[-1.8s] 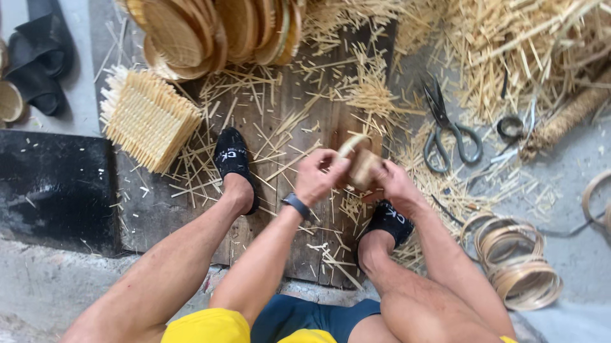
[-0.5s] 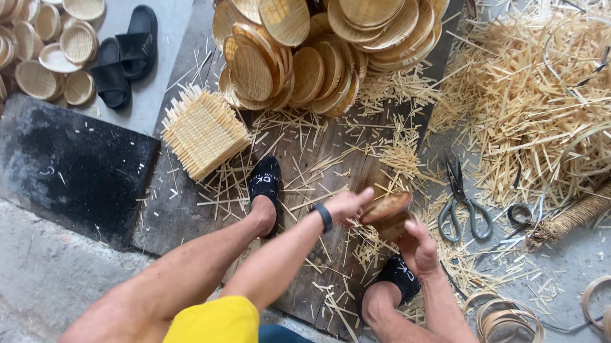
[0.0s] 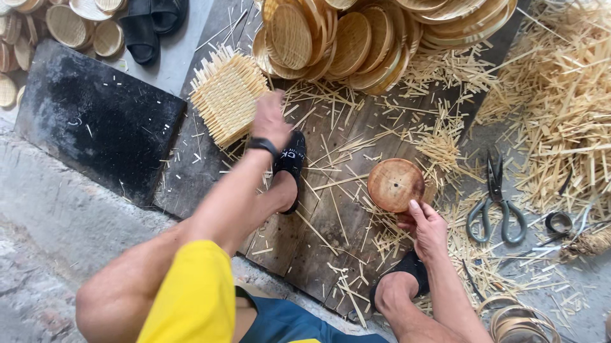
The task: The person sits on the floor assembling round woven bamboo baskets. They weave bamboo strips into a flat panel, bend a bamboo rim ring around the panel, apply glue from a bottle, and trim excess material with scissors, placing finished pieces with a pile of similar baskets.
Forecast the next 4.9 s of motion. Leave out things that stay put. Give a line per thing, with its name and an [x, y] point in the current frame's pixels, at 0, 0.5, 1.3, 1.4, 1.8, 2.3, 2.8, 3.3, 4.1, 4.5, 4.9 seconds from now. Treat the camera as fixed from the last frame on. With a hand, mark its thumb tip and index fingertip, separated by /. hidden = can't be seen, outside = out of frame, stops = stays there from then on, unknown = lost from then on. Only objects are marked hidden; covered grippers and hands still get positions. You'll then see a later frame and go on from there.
square woven bamboo panel: [230, 97] [248, 101] [277, 105] [276, 80] [408, 202] [400, 196] [401, 215] [412, 209] stops
square woven bamboo panel: hidden [253, 118] [280, 131] stops
bamboo rim ring: hidden hidden hidden hidden hidden hidden hidden outside [548, 335] [515, 254] [490, 298]
bunch of bamboo rings: [516, 324] [516, 324] [516, 324] [516, 324] [516, 324] [516, 324] [516, 324] outside [552, 323] [580, 316] [580, 316]
left hand: [289, 126]/[281, 96] [254, 130]/[258, 127] [258, 122]/[264, 111] [253, 104]/[261, 93] [367, 226]/[391, 217] [362, 183]/[357, 174] [343, 181]/[334, 165] [322, 171]/[314, 159] [326, 156]/[313, 136] [488, 274]/[501, 251] [471, 234]/[487, 236]
right hand: [414, 204]/[408, 204] [423, 214]/[415, 214] [425, 222]/[417, 221] [428, 220]/[420, 220] [424, 208]/[421, 201] [412, 204]/[417, 201] [487, 295]/[493, 296] [509, 323]/[510, 326] [544, 339]/[550, 337] [529, 290]/[517, 277] [508, 293]/[534, 280]

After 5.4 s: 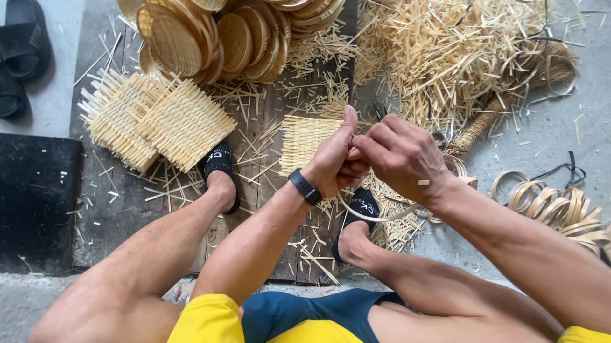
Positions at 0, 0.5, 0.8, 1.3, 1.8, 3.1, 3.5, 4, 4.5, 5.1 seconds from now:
square woven bamboo panel: [311, 145] [311, 145] [311, 145] [311, 145] [311, 145] [311, 145] [317, 143] [327, 144] [324, 144] [321, 151]
bamboo rim ring: [377, 185] [338, 98] [331, 138] [322, 148] [314, 156] [315, 151] [313, 154] [323, 156] [320, 159] [315, 161]
left hand: [342, 108]/[344, 155] [292, 92]/[313, 100] [303, 106]/[307, 120] [296, 120]/[299, 126] [290, 149]/[289, 144] [295, 142]/[290, 139] [294, 144]/[290, 140] [322, 127]/[323, 127] [324, 128]/[319, 134] [320, 132]/[316, 131]
right hand: [360, 150]/[365, 145] [374, 99]/[359, 102] [368, 107]/[363, 132] [353, 135]/[348, 138] [336, 154]/[338, 148] [333, 146]/[337, 141] [332, 147]/[335, 143] [310, 175]/[308, 187] [330, 152]/[335, 156] [362, 133]/[363, 140]

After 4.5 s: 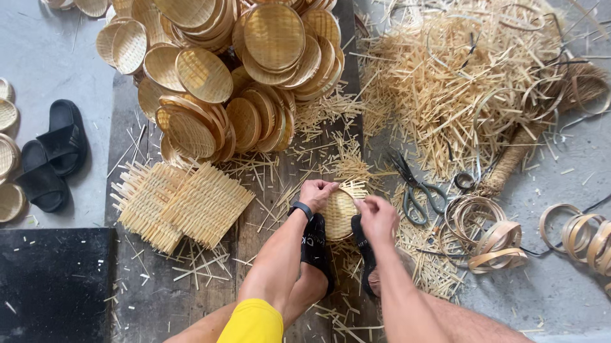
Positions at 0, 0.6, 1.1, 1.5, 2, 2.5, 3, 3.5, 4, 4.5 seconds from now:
square woven bamboo panel: [340, 211] [340, 222] [373, 227] [352, 194] [351, 197] [353, 195] [356, 201] [355, 203] [355, 204] [350, 204]
large metal scissors: [414, 186] [414, 186] [414, 186] [407, 199] [370, 235] [380, 217] [381, 211] stops
left hand: [340, 182]/[335, 187] [336, 188]/[332, 185] [332, 242]/[335, 232] [342, 220]/[332, 193] [341, 230]/[325, 200] [346, 231]/[336, 201] [339, 235]/[341, 203] [341, 229]/[333, 200] [338, 233]/[342, 205] [346, 238]/[342, 211]
right hand: [349, 206]/[355, 209] [379, 183]/[381, 190] [412, 211]/[421, 200] [401, 219]/[403, 213] [364, 250]/[370, 255] [384, 231]/[405, 223] [393, 215]/[403, 213] [394, 215]/[400, 210] [397, 212]/[402, 209] [394, 219]/[400, 212]

